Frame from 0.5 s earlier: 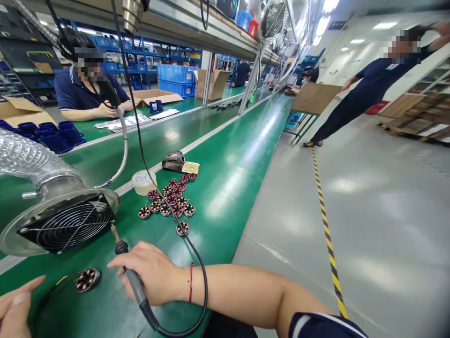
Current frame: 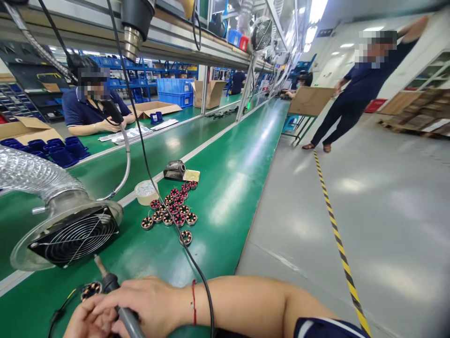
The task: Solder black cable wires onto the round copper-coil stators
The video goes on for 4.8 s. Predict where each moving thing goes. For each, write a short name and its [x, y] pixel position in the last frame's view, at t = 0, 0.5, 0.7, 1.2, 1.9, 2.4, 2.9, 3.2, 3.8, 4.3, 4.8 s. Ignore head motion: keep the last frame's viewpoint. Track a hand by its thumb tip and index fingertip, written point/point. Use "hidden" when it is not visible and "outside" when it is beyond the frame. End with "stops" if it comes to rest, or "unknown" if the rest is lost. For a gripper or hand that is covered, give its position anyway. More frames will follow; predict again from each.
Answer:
soldering iron: [125, 315] [144, 299] [173, 252] [171, 268] [138, 311] [141, 314] [147, 279] [141, 291] [142, 300] [152, 290] [143, 290]
round copper-coil stator: [186, 238] [186, 238] [180, 244] [165, 263] [133, 310] [137, 313] [136, 293] [132, 305] [136, 303] [145, 289] [143, 290]
right hand: [108, 335]/[90, 313] [138, 301]/[116, 295] [161, 251]/[148, 248] [164, 265]/[151, 262] [132, 318]/[112, 311] [131, 326]/[114, 318] [128, 313]/[129, 274] [122, 328]/[120, 286] [125, 322]/[120, 294] [146, 295]/[125, 288] [127, 309]/[121, 282]

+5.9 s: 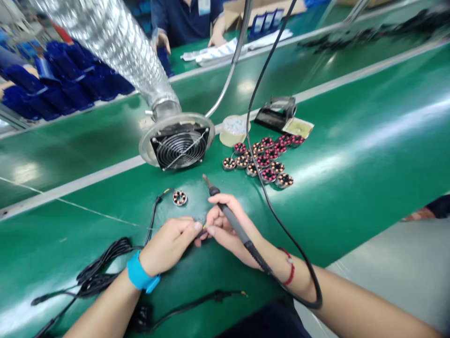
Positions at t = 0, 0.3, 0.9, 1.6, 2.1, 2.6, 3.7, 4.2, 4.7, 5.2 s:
soldering iron: [232, 220] [231, 229] [255, 230] [283, 241] [278, 244] [277, 243] [227, 229] [229, 226] [225, 232] [264, 229]
bundled black cable: [97, 284] [195, 241] [99, 287] [109, 279] [110, 277] [111, 277] [105, 282] stops
thin silver solder wire: [98, 214] [98, 214] [98, 214] [98, 214] [98, 214] [98, 214] [98, 214] [119, 209] stops
left hand: [203, 226]/[199, 251] [211, 232]/[200, 252] [204, 226]/[200, 232] [201, 219]/[199, 227] [202, 218]/[200, 227] [201, 218]/[201, 226] [198, 218]/[196, 222] [200, 223]/[201, 227] [194, 223]/[198, 230] [196, 226]/[200, 231]
right hand: [207, 233]/[211, 206] [208, 235]/[206, 215] [227, 217]/[217, 199] [248, 235]/[247, 225] [242, 241]/[242, 229] [243, 239]/[242, 227] [212, 222]/[201, 209] [210, 221]/[202, 207] [210, 225]/[197, 215] [231, 220]/[222, 204]

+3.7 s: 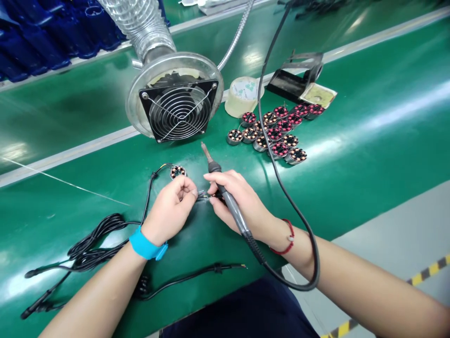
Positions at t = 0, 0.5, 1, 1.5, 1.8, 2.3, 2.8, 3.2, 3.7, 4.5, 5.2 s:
soldering iron: [231, 203] [234, 199] [228, 206] [279, 202] [299, 229] [292, 230] [267, 211] [228, 199] [227, 205] [231, 204] [235, 200]
bundled black cable: [94, 258] [91, 260] [92, 258] [95, 255] [99, 252] [101, 250] [100, 252] [99, 250] [94, 255] [92, 258] [97, 256]
thin silver solder wire: [88, 191] [105, 183] [107, 183] [113, 183] [117, 186] [118, 188] [119, 187] [118, 187] [111, 186] [116, 177] [117, 184]
left hand: [197, 191]/[195, 196] [199, 197]/[201, 202] [193, 197]/[197, 204] [195, 200]/[200, 206] [196, 201]/[200, 206] [196, 200]/[200, 205] [198, 197]/[201, 204] [198, 197]/[201, 204] [196, 195]/[198, 201] [202, 201]/[206, 206] [199, 200]/[202, 206]
right hand: [214, 196]/[202, 181] [212, 195]/[203, 179] [211, 199]/[197, 188] [237, 193]/[228, 174] [250, 216]/[253, 209] [248, 219]/[251, 213] [232, 193]/[216, 179] [214, 194]/[200, 182] [213, 197]/[199, 186] [213, 197]/[202, 184] [216, 193]/[206, 177]

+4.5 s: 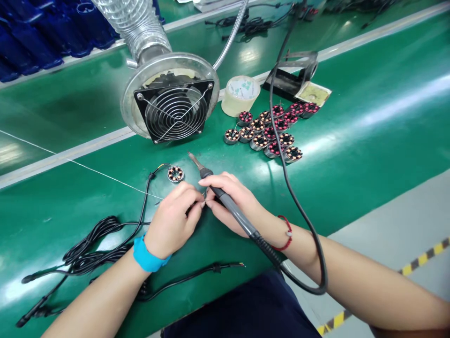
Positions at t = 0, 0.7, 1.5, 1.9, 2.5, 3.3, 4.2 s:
soldering iron: [229, 204] [233, 200] [299, 230] [296, 231] [258, 210] [232, 203] [223, 208]
bundled black cable: [90, 262] [95, 260] [107, 254] [109, 254] [109, 256] [98, 260] [100, 263]
thin silver solder wire: [112, 179] [114, 186] [127, 189] [127, 189] [126, 190] [116, 184] [101, 201]
right hand: [211, 197]/[200, 185] [214, 193]/[203, 177] [251, 219]/[261, 211] [250, 221]/[258, 215] [227, 195]/[211, 186] [217, 197]/[205, 180] [210, 200]/[198, 193]

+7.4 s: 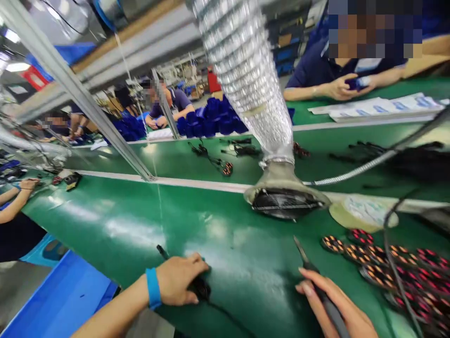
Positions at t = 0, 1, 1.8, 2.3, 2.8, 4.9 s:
soldering iron: [329, 305] [361, 281] [316, 308] [313, 309] [310, 311] hidden
round copper-coil stator: [333, 244] [341, 242] [293, 276] [292, 286] [286, 288] hidden
bundled black cable: [200, 286] [199, 241] [198, 245] stops
left hand: [198, 306]/[211, 272] [253, 281]/[256, 285] [277, 285]/[277, 272] [275, 275]/[274, 278] [272, 275]/[273, 279] unknown
right hand: [304, 294]/[298, 277] [352, 265]/[337, 247] [310, 288]/[289, 266] unknown

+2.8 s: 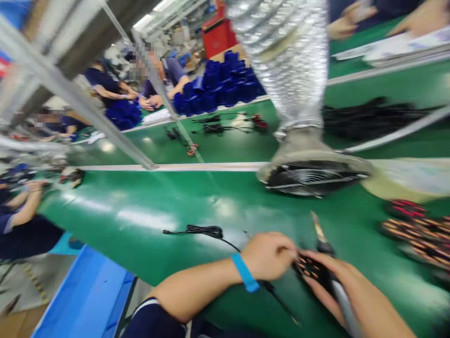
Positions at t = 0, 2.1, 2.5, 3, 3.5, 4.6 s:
soldering iron: [340, 293] hidden [312, 249] [300, 231] [344, 286] [376, 290]
round copper-coil stator: [310, 269] hidden [298, 257] [306, 258] [316, 259] [315, 261]
thin silver solder wire: [214, 183] [214, 183] [214, 183] [214, 183] [214, 183] [212, 130]

